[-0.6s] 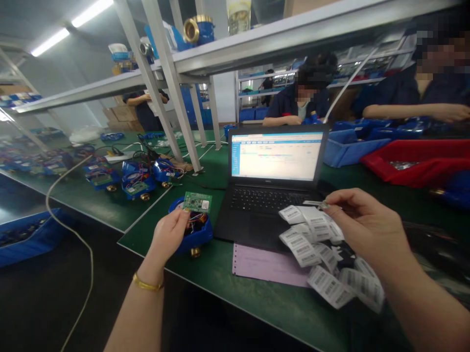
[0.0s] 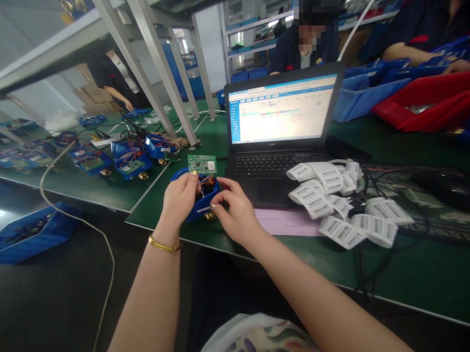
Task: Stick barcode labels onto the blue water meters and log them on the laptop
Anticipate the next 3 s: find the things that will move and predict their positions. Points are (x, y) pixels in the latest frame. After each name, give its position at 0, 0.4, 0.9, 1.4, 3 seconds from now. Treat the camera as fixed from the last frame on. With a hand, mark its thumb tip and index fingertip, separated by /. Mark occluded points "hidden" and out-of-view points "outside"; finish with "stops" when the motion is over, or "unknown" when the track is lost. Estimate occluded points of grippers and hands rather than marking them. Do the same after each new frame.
small white barcode label: (205, 209) (227, 163) (231, 157) (231, 176) (203, 200)
right hand: (218, 205)/(215, 209) (193, 213)/(225, 170) (208, 202)/(225, 163) (237, 184)/(237, 178) (214, 196)/(212, 199)

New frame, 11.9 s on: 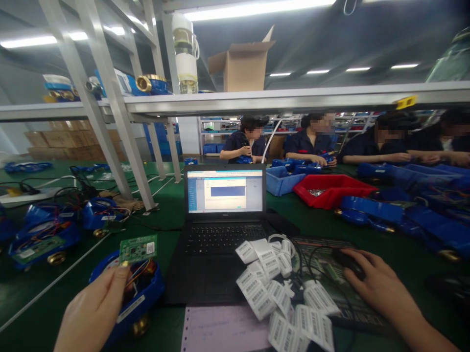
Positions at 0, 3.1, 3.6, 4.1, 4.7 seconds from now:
blue water meter: (132, 291) hidden hidden hidden (122, 292)
green circuit board: (138, 248) hidden hidden (173, 289) (171, 292)
black computer mouse: (347, 262) (360, 260) (360, 260) (360, 260) hidden

